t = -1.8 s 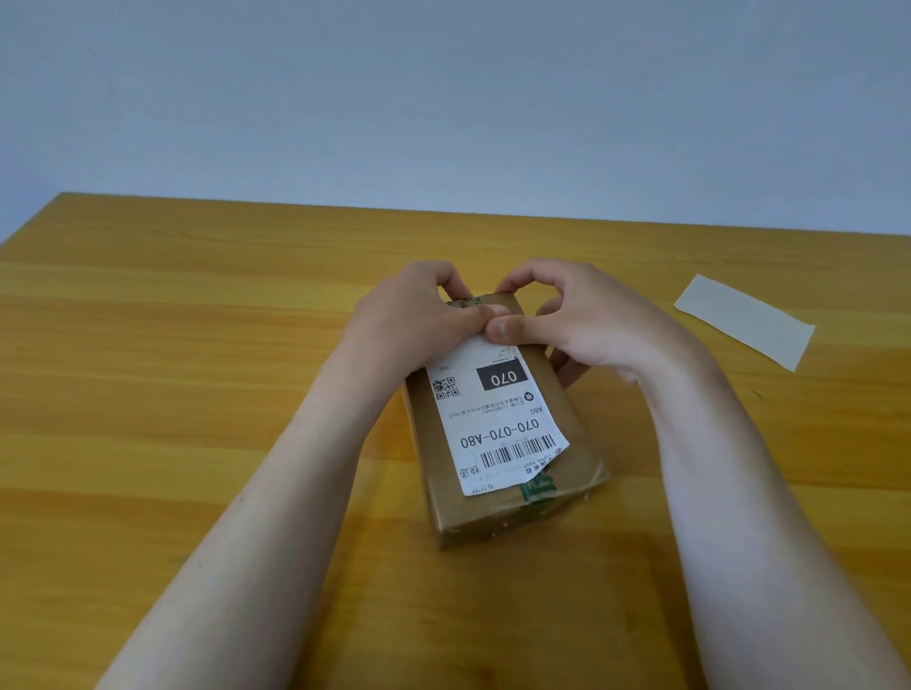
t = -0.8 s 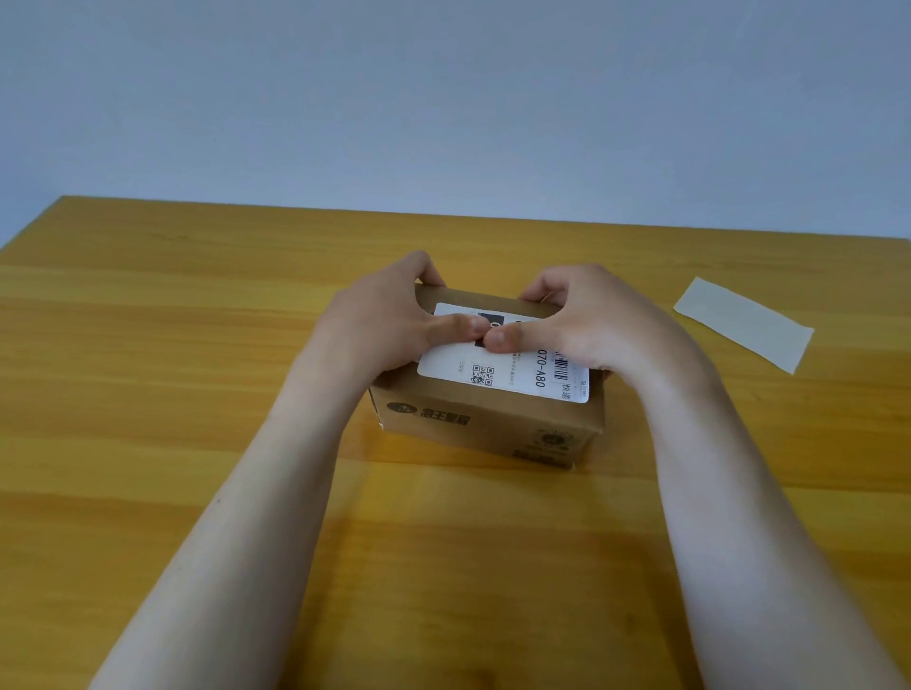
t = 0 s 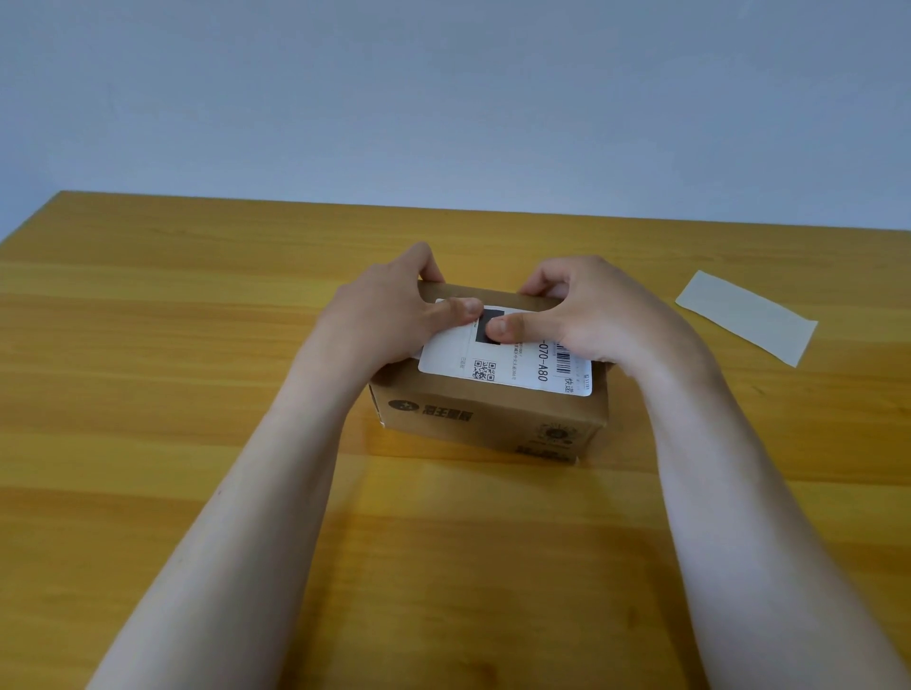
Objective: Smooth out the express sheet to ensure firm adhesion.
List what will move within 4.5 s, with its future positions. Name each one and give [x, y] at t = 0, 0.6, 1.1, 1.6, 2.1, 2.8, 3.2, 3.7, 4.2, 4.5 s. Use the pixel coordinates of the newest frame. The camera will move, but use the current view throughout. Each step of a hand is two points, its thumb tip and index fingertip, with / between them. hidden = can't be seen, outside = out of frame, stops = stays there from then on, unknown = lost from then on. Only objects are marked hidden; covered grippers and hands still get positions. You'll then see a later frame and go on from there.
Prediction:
cardboard box with shipping label: [491, 371] [494, 375] [474, 344] [479, 363] [483, 390] [486, 413] [524, 409] [516, 401] [490, 355] [493, 361]
left hand: [474, 297]/[433, 294] [462, 278]/[430, 299] [476, 289]/[444, 285] [497, 326]/[463, 244] [496, 305]/[459, 284] [484, 287]/[443, 293] [464, 255]/[450, 292] [507, 311]/[458, 261] [496, 296]/[445, 227] [485, 281]/[446, 253]
right hand: [478, 326]/[513, 309] [495, 290]/[525, 313] [480, 314]/[531, 243] [484, 349]/[518, 276] [474, 335]/[519, 303] [475, 307]/[532, 317] [509, 246]/[522, 291] [509, 364]/[503, 273] [483, 321]/[519, 236] [486, 290]/[516, 255]

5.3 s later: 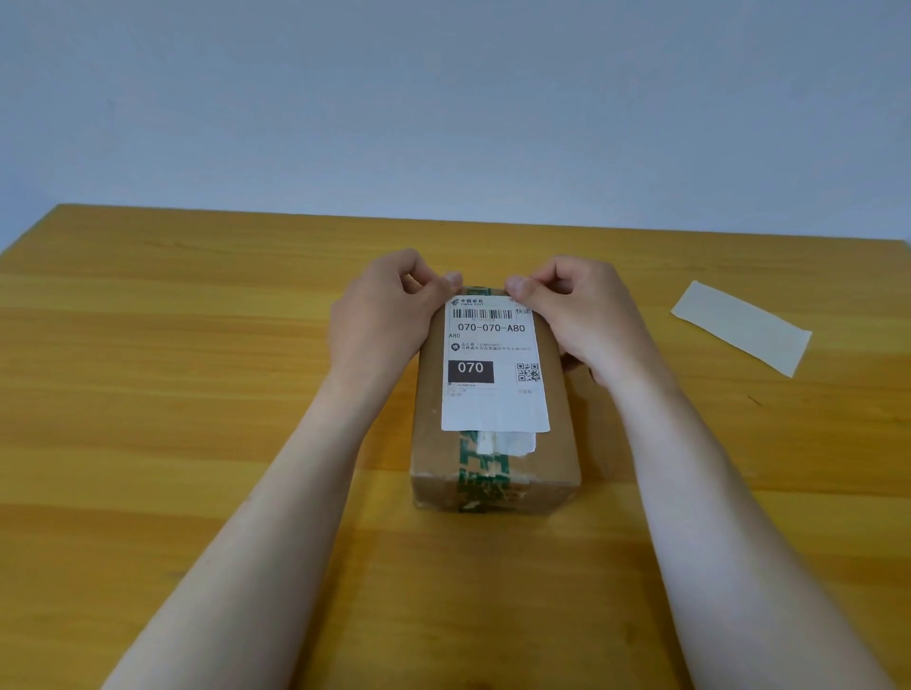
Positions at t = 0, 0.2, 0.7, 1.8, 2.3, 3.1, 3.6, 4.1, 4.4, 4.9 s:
cardboard box with shipping label: [492, 398] [471, 372] [497, 371] [504, 369] [503, 369] [500, 372] [488, 379] stops
left hand: [457, 269]/[433, 298] [461, 250]/[446, 252] [490, 304]/[449, 263] [458, 261]/[456, 248] [494, 314]/[497, 299] [493, 379]/[473, 266] [463, 404]/[464, 267] [489, 326]/[491, 316] [495, 344]/[504, 311] [495, 379]/[486, 283]
right hand: [509, 277]/[522, 302] [517, 265]/[514, 262] [480, 320]/[511, 262] [530, 258]/[519, 243] [493, 321]/[496, 309] [513, 396]/[494, 290] [544, 423]/[535, 279] [493, 328]/[493, 319] [490, 343]/[496, 310] [495, 384]/[499, 291]

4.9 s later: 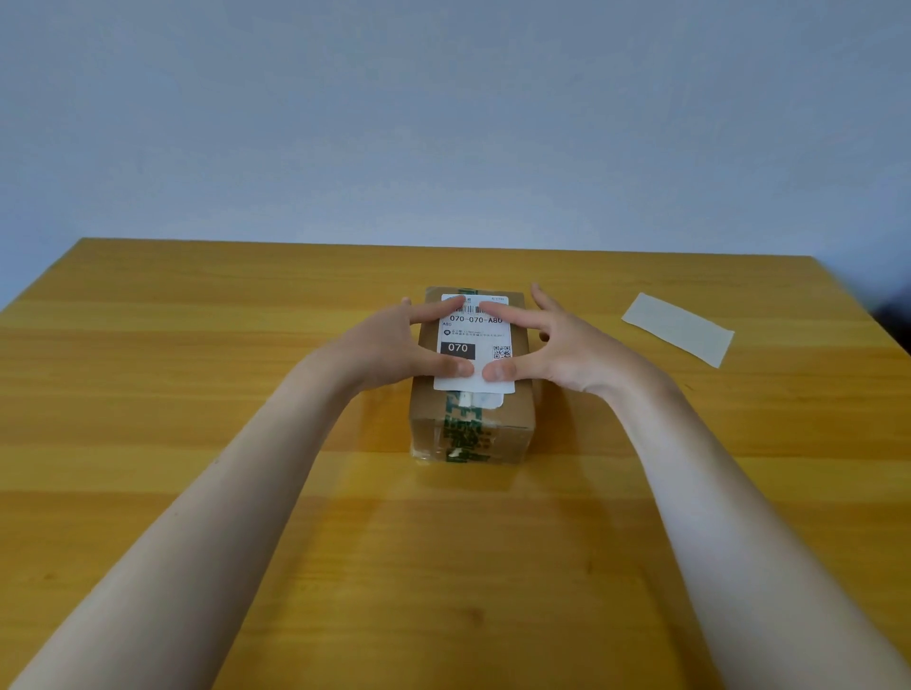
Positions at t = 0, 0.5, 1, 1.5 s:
left hand: [477, 372]/[467, 298] [458, 387]/[452, 284] [444, 395]/[453, 291] [464, 403]/[464, 313]
right hand: [477, 375]/[478, 303] [491, 388]/[494, 288] [500, 395]/[505, 291] [514, 396]/[521, 307]

